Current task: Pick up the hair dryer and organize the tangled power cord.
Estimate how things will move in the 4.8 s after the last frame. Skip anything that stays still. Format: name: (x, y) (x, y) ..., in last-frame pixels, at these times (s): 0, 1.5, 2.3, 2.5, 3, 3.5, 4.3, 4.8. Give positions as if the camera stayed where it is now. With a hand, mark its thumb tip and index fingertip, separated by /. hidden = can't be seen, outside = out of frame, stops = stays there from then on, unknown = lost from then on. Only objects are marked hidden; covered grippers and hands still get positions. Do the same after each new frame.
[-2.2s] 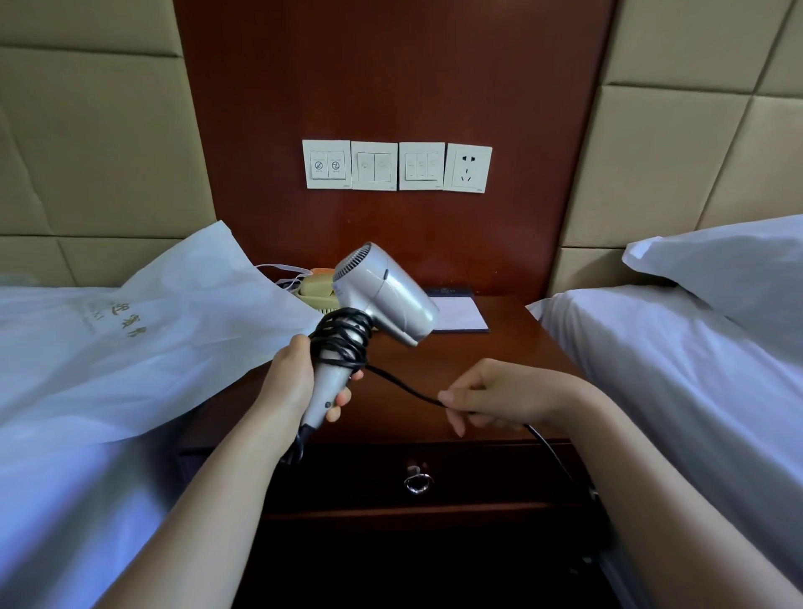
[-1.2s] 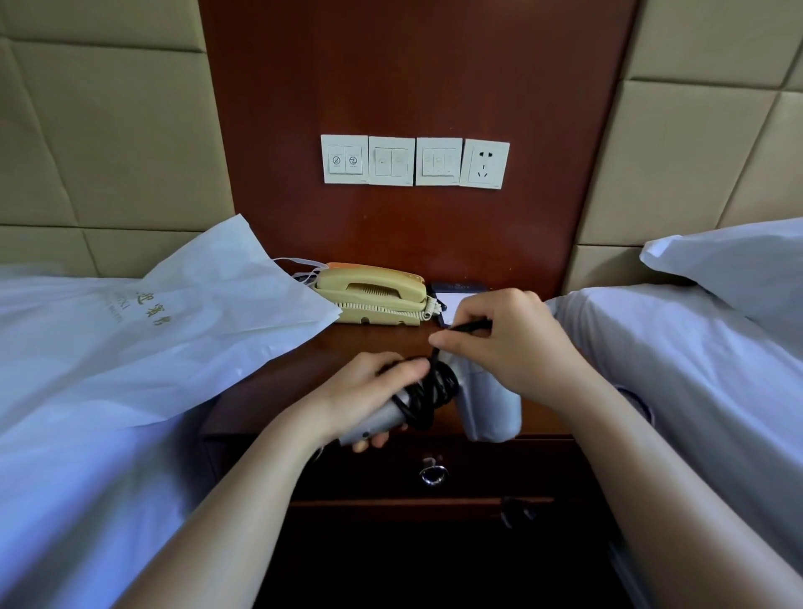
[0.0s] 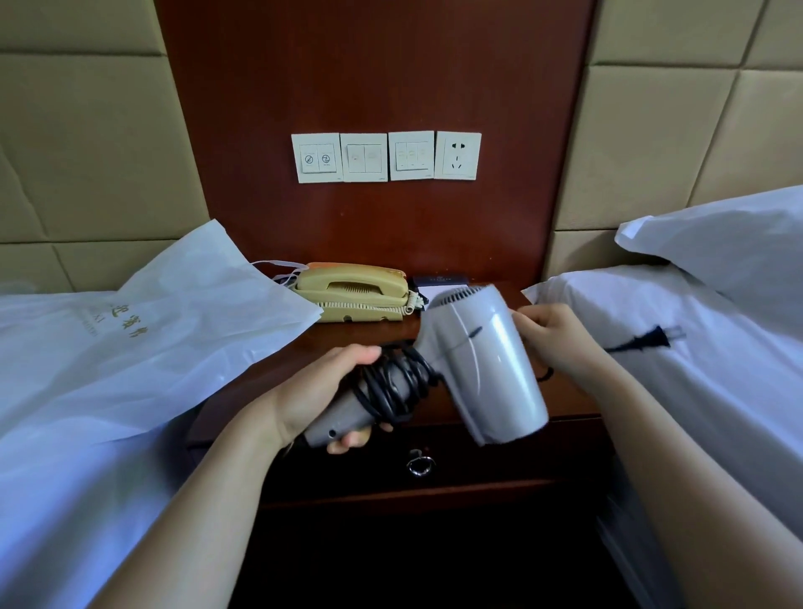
silver hair dryer with black cord: (433, 364) (354, 315) (415, 370) (434, 381) (456, 393) (446, 290) (366, 320) (456, 385)
left hand: (388, 353)/(404, 403) (314, 314)/(357, 346) (397, 378)/(396, 389) (409, 351)/(405, 373) (404, 362)/(415, 349) (387, 301)/(415, 314) (326, 325)/(350, 353) (411, 312)/(447, 380)
right hand: (501, 308)/(531, 338) (369, 382)/(427, 399) (373, 362)/(387, 377) (400, 329)/(439, 350) (480, 294)/(520, 327) (495, 336)/(494, 345) (357, 392)/(377, 408) (404, 340)/(439, 334)

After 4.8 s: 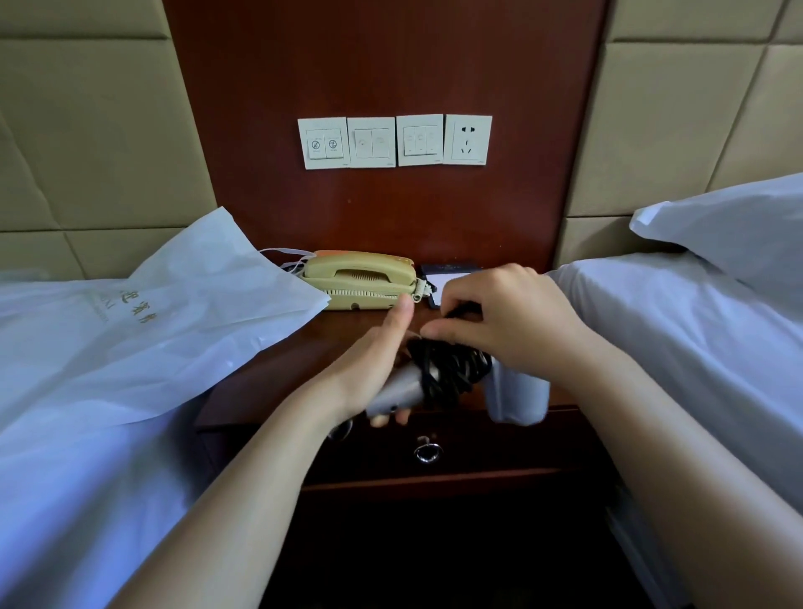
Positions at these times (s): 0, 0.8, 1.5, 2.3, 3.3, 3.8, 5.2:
silver hair dryer with black cord: (464, 370) (451, 370) (440, 309) (408, 309) (383, 301) (390, 315) (352, 286)
left hand: (419, 296)/(455, 366) (399, 336)/(410, 356) (422, 310)/(389, 268) (397, 301)/(430, 339) (368, 300)/(401, 322) (375, 308)/(401, 334) (388, 305)/(399, 299)
right hand: (412, 324)/(447, 319) (477, 312)/(472, 305) (417, 283)/(404, 297) (409, 300)/(396, 319) (412, 311)/(398, 301) (407, 332)/(393, 316) (403, 327)/(406, 348)

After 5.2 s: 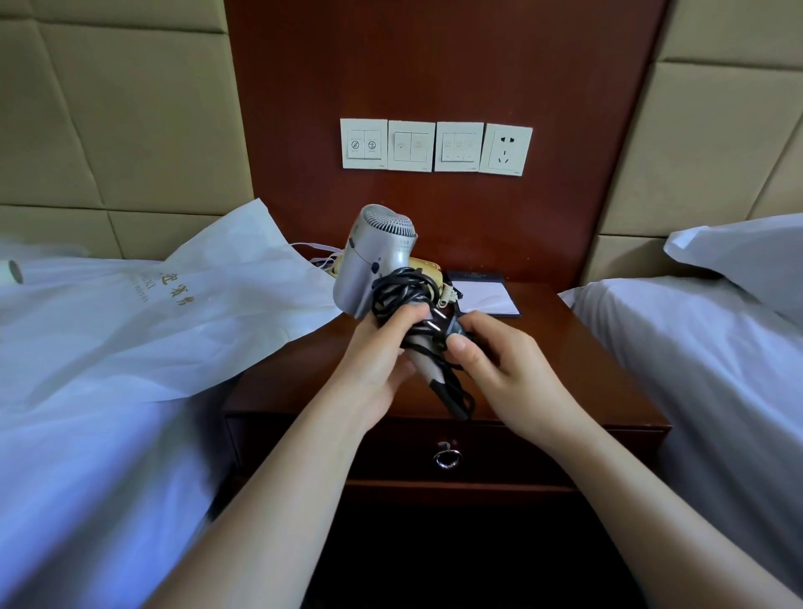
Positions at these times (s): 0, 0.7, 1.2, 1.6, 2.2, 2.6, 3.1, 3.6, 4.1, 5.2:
silver hair dryer with black cord: (395, 286) (406, 311) (423, 326) (407, 314) (423, 301) (423, 313) (434, 314) (429, 302) (449, 308) (433, 301)
left hand: (427, 308)/(437, 303) (401, 290)/(435, 296) (426, 304)/(448, 315) (415, 298)/(432, 311) (460, 309)/(461, 307) (448, 316)/(456, 326) (453, 338)/(461, 335) (452, 317)/(470, 316) (486, 315)/(486, 312) (454, 313)/(464, 323)
right hand: (445, 331)/(447, 352) (450, 325)/(437, 318) (448, 344)/(434, 315) (443, 333)/(434, 343) (471, 319)/(474, 347) (462, 337)/(462, 315) (450, 368)/(477, 341) (456, 350)/(466, 320) (471, 322)/(497, 318) (500, 292)/(500, 297)

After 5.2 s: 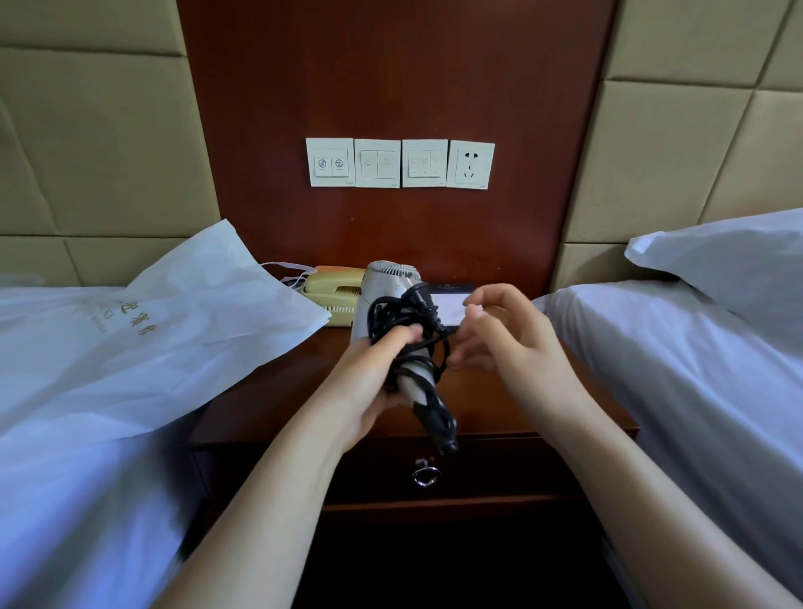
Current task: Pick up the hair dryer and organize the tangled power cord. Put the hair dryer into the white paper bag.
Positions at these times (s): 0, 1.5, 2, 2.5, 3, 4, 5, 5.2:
silver hair dryer with black cord: (400, 319) (441, 368) (424, 335) (431, 321) (460, 333) (474, 329) (472, 339) (472, 339)
white paper bag with gold logo: (138, 339) (138, 339) (138, 339) (138, 339) (138, 339) (138, 339) (138, 339) (95, 367)
left hand: (422, 330)/(432, 339) (467, 408)/(472, 379) (432, 355)/(447, 346) (417, 338)/(431, 323) (457, 341)/(460, 335) (435, 357)/(427, 345) (224, 357)/(196, 301) (227, 352)/(213, 325)
right hand: (463, 309)/(463, 314) (449, 340)/(462, 336) (446, 326)/(429, 296) (449, 331)/(452, 309) (471, 336)/(478, 312) (478, 352)/(476, 328) (342, 327)/(356, 329) (316, 319)/(335, 310)

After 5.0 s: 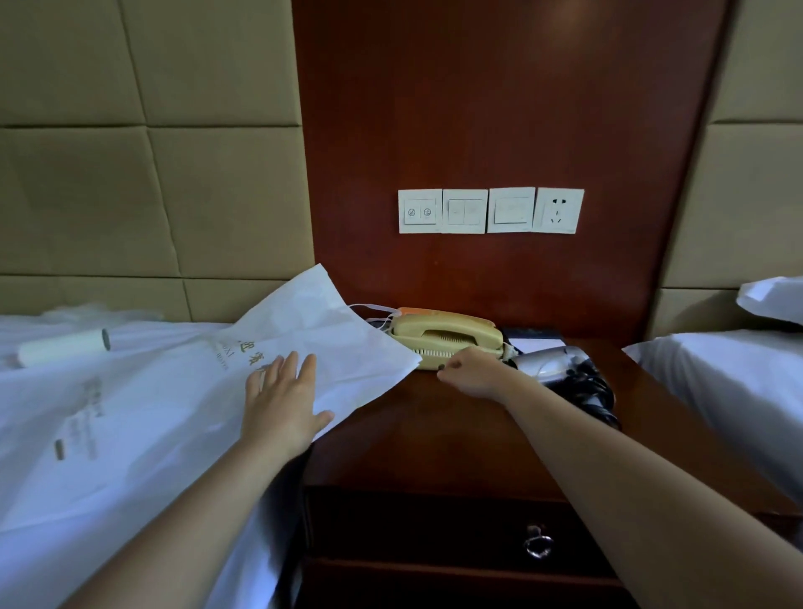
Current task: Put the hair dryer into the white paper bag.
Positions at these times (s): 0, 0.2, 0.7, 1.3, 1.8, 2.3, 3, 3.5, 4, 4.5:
white paper bag with gold logo: (194, 396) (204, 392) (206, 400) (413, 264) (484, 386) (484, 431) (489, 421) (472, 371) (467, 396) (477, 398)
left hand: (333, 400)/(309, 344) (331, 393)/(318, 366) (310, 386)/(301, 400) (386, 223)/(398, 217) (450, 384)/(439, 401) (383, 455)/(361, 483) (369, 437)/(353, 425) (354, 352)/(341, 317) (452, 443)/(414, 391) (534, 468)/(515, 479)
right hand: (443, 374)/(462, 378) (413, 364)/(427, 355) (401, 342)/(399, 352) (557, 204)/(543, 197) (617, 358)/(610, 362) (658, 479)/(637, 480) (641, 479)/(625, 530) (557, 464)/(540, 478) (521, 462)/(530, 513) (563, 462)/(533, 461)

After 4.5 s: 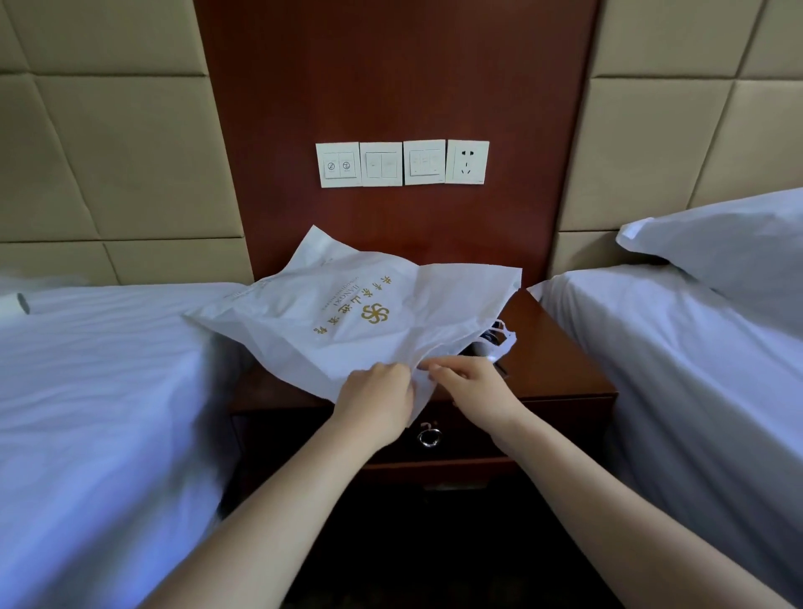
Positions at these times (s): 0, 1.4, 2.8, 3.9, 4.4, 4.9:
silver hair dryer with black cord: (487, 347) (487, 347) (487, 347) (487, 347) (475, 309) (473, 306)
white paper bag with gold logo: (358, 318) (348, 331) (311, 297) (356, 331) (331, 316) (332, 320)
left hand: (411, 371)/(400, 383) (334, 287)/(342, 274) (283, 182)/(240, 166) (385, 249)/(372, 248) (320, 197)/(266, 223) (320, 207)/(271, 231)
right hand: (434, 365)/(413, 368) (449, 369)/(455, 385) (330, 310)/(334, 312) (489, 299)/(499, 314) (456, 318)/(483, 314) (458, 322)/(488, 314)

